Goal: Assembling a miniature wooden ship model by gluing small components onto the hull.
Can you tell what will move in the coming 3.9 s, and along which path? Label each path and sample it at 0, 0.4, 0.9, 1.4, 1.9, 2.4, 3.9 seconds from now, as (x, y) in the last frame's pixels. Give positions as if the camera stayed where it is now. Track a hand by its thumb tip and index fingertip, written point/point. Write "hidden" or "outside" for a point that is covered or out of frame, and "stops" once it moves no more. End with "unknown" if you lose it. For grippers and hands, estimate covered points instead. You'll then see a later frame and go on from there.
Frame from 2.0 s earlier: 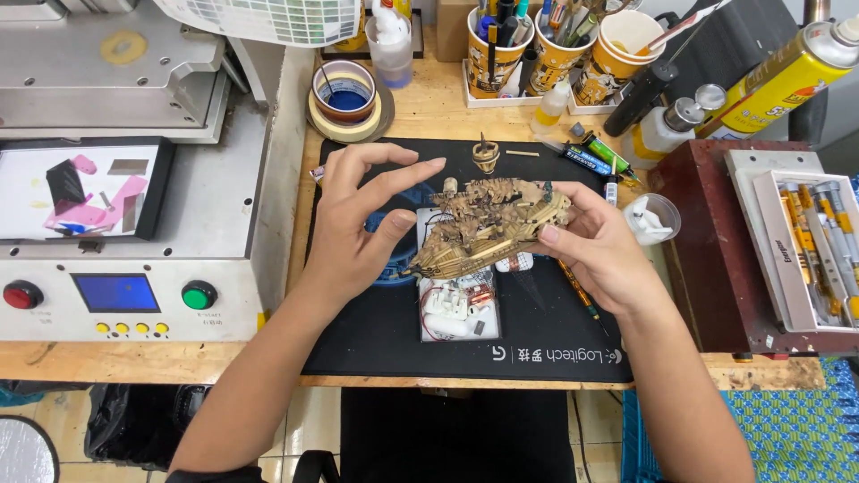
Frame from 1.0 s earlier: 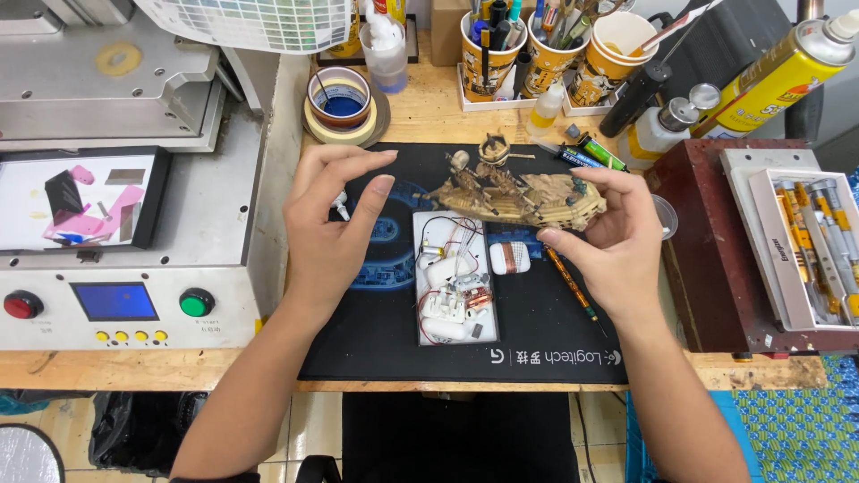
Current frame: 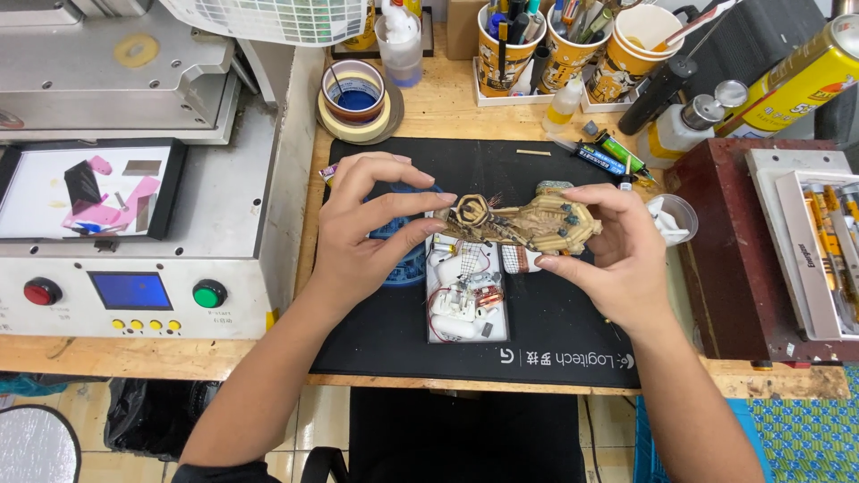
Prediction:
miniature wooden ship model: (521, 223) (523, 223) (516, 229) (512, 237) (512, 236) (512, 245) (535, 184)
left hand: (443, 221)/(448, 199) (444, 222)/(449, 198) (437, 223)/(445, 198) (441, 235)/(442, 222) (430, 240)/(437, 198) (325, 165)/(356, 148) (385, 157)/(407, 135)
right hand: (539, 258)/(572, 195) (538, 258)/(573, 195) (545, 260)/(574, 192) (542, 267)/(568, 194) (547, 262)/(572, 191) (559, 254)/(562, 171) (569, 210)/(602, 166)

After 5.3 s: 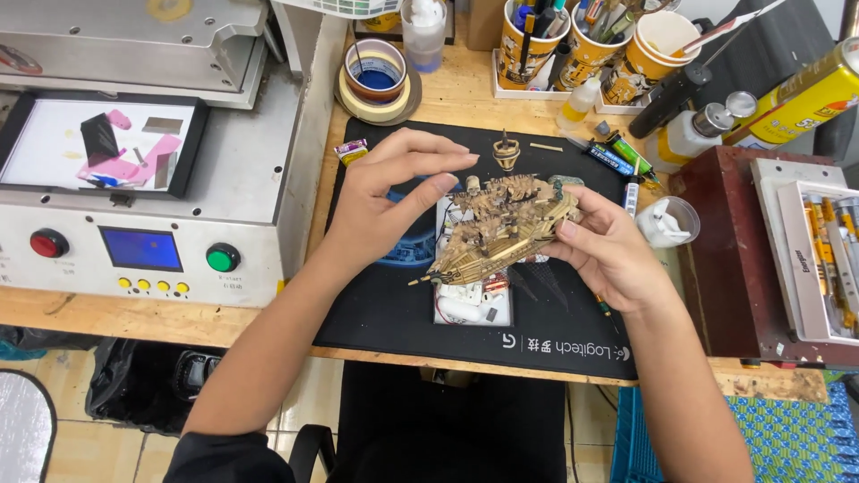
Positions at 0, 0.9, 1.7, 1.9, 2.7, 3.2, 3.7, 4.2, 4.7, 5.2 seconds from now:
left hand: (453, 175)/(472, 159) (466, 193)/(477, 177) (467, 197)/(479, 173) (467, 196)/(480, 181) (467, 201)/(479, 185) (461, 193)/(480, 183) (465, 200)/(478, 187) (466, 200)/(477, 185) (441, 173)/(466, 152) (452, 183)/(475, 162)

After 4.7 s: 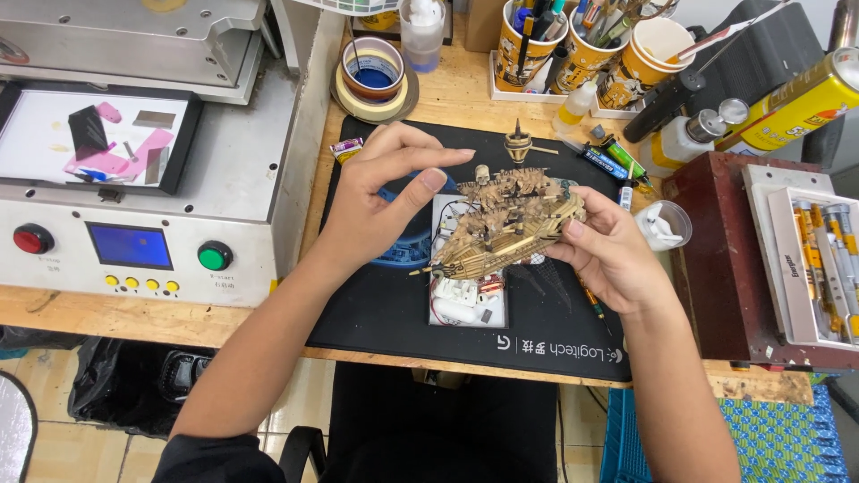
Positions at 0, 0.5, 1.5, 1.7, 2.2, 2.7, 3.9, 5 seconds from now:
miniature wooden ship model: (509, 221) (508, 223) (508, 226) (498, 234) (504, 238) (504, 240) (501, 246) (519, 271)
left hand: (441, 172)/(466, 152) (452, 182)/(475, 161) (452, 193)/(479, 169) (448, 185)/(465, 161) (470, 219)/(472, 200) (471, 221)/(473, 206) (464, 206)/(469, 197) (467, 282)/(476, 253)
right hand: (567, 225)/(552, 197) (567, 225)/(552, 197) (567, 227)/(552, 197) (552, 240)/(548, 194) (553, 243)/(548, 194) (556, 242)/(547, 194) (557, 241)/(540, 204) (577, 280)/(567, 210)

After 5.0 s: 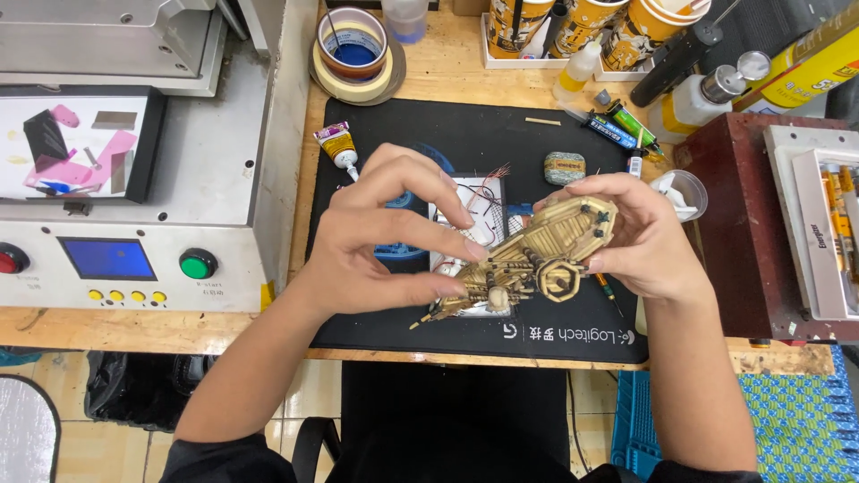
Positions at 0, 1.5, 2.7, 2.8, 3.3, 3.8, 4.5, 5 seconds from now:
miniature wooden ship model: (523, 262) (508, 239) (514, 191) (518, 180) (526, 160) (504, 187) (507, 190) (520, 231)
left hand: (467, 288)/(475, 256) (463, 217)/(464, 210) (345, 112)/(364, 97) (329, 102)/(347, 85) (366, 122)/(415, 98) (393, 152)/(471, 133) (403, 156)/(473, 145) (382, 152)/(422, 129)
right hand: (587, 270)/(573, 192) (569, 236)/(549, 185) (581, 198)/(567, 164) (581, 194)/(573, 157) (576, 192)/(598, 152) (553, 212)/(571, 162) (554, 213)/(569, 160) (581, 212)/(550, 179)

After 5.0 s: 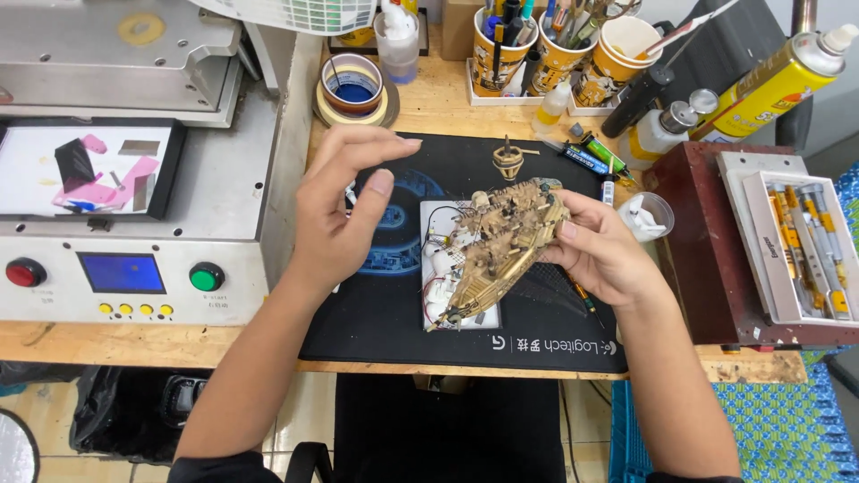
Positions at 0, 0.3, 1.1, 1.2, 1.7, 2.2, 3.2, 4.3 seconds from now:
miniature wooden ship model: (505, 246) (496, 247) (492, 253) (492, 254) (494, 253) (494, 256) (508, 291) (496, 265)
left hand: (380, 168)/(414, 149) (432, 219)/(461, 205) (450, 222)/(454, 210) (451, 224)/(455, 211) (446, 216)/(452, 212) (428, 210)/(452, 220) (424, 222)/(445, 223) (459, 258)/(456, 239)
right hand: (558, 226)/(531, 199) (551, 230)/(524, 204) (545, 236)/(525, 208) (547, 236)/(524, 208) (546, 236)/(524, 205) (547, 239)/(523, 205) (562, 289)/(544, 219) (548, 260)/(528, 202)

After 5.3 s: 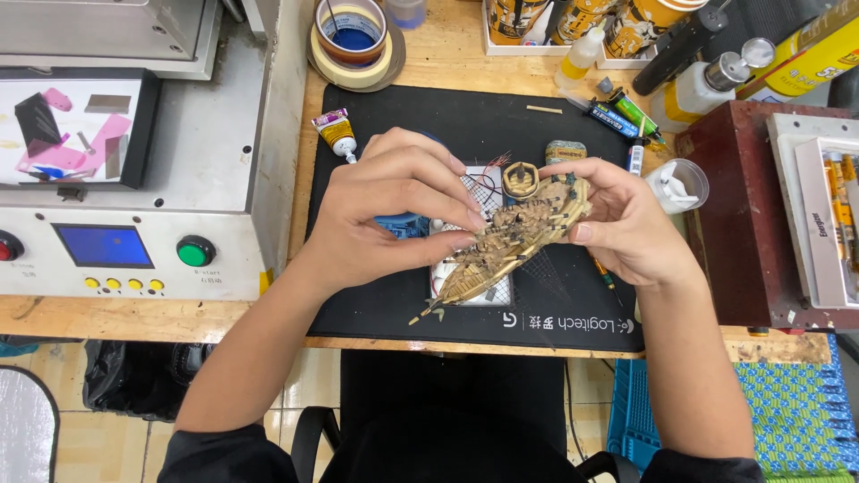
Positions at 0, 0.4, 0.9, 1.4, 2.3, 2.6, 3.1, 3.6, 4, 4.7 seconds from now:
miniature wooden ship model: (513, 239) (511, 238) (516, 247) (522, 258) (528, 261) (528, 263) (527, 256) (515, 148) (519, 144) (499, 174)
left hand: (479, 240)/(475, 230) (480, 244)/(477, 234) (460, 238)/(469, 231) (471, 274)/(478, 265) (482, 323)/(494, 313) (482, 324)/(492, 316) (478, 304)/(499, 278) (358, 84)/(383, 69) (366, 110)/(422, 73) (385, 138)/(468, 110)
right hand: (570, 237)/(545, 173) (569, 239)/(547, 171) (578, 254)/(559, 177) (581, 262)/(562, 186) (581, 272)/(563, 195) (576, 272)/(560, 197) (579, 263)/(557, 191) (574, 172)/(591, 139) (572, 170)/(583, 127) (547, 195)/(555, 150)

